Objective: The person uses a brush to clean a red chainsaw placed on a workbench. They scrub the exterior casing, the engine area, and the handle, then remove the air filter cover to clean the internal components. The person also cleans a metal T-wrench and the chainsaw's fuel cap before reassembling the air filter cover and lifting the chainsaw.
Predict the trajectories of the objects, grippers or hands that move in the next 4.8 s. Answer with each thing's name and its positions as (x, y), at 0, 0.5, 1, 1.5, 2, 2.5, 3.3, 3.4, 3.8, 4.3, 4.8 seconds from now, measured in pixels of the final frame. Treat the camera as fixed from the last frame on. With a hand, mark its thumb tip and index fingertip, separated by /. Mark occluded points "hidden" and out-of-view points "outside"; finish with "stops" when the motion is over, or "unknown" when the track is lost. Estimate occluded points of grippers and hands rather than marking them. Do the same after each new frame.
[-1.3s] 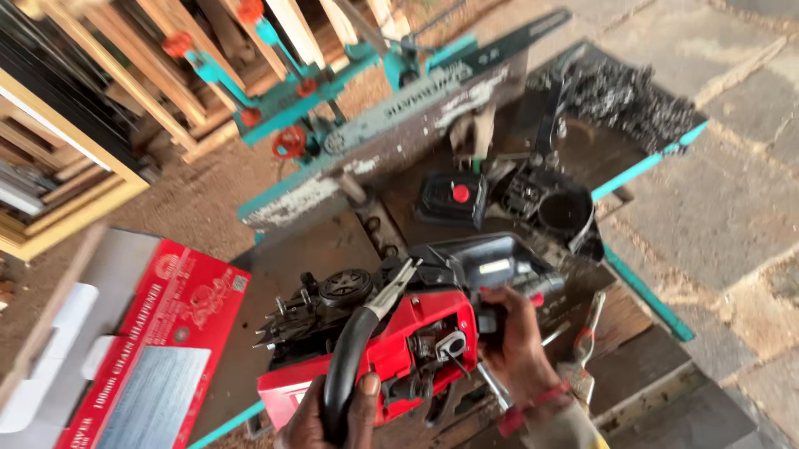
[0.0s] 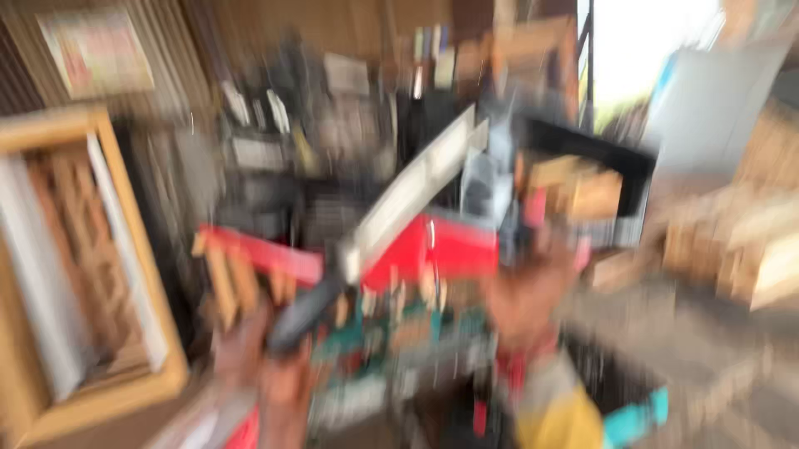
red and black chainsaw: (418, 212) (386, 155) (392, 38) (416, 46) (512, 245) (585, 342) outside outside outside outside outside
left hand: (268, 346)/(263, 311) (280, 291)/(278, 263) (294, 216)/(290, 197) (305, 244)/(290, 210) (228, 301)/(262, 342) (441, 354)/(429, 371) (603, 329)/(658, 346) (634, 376)/(653, 323) (669, 333)/(695, 335) (696, 348)/(711, 338) (728, 379)/(698, 318)
right hand: (539, 233)/(545, 187) (538, 181)/(524, 142) (551, 115)/(540, 59) (629, 66)/(594, 48) (715, 148)/(653, 167) outside/(764, 260) outside unknown

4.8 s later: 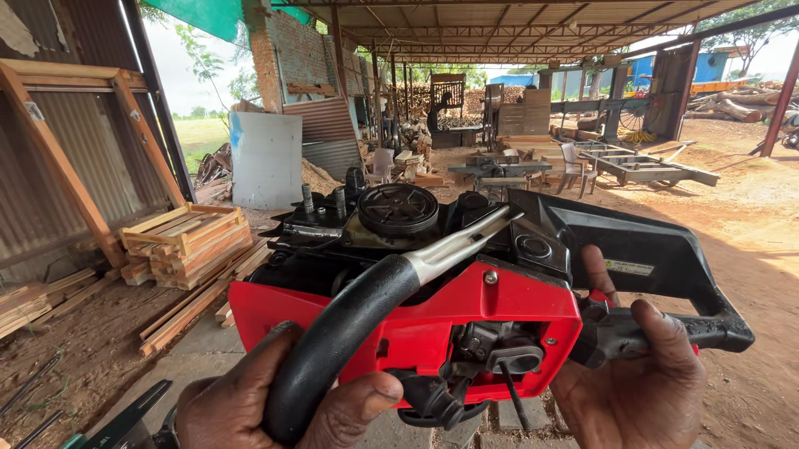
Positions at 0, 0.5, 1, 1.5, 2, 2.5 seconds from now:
red and black chainsaw: (462, 299) (464, 318) (503, 326) (506, 374) (461, 360) (400, 359)
left hand: (361, 385)/(336, 343) (368, 401)/(342, 356) (420, 387)/(388, 346) (453, 421)/(421, 387) outside/(312, 445) outside
right hand: (642, 316)/(585, 266) (638, 341)/(579, 285) (681, 369)/(616, 305) (658, 418)/(590, 358) (624, 387)/(574, 339) (560, 373)/(512, 327)

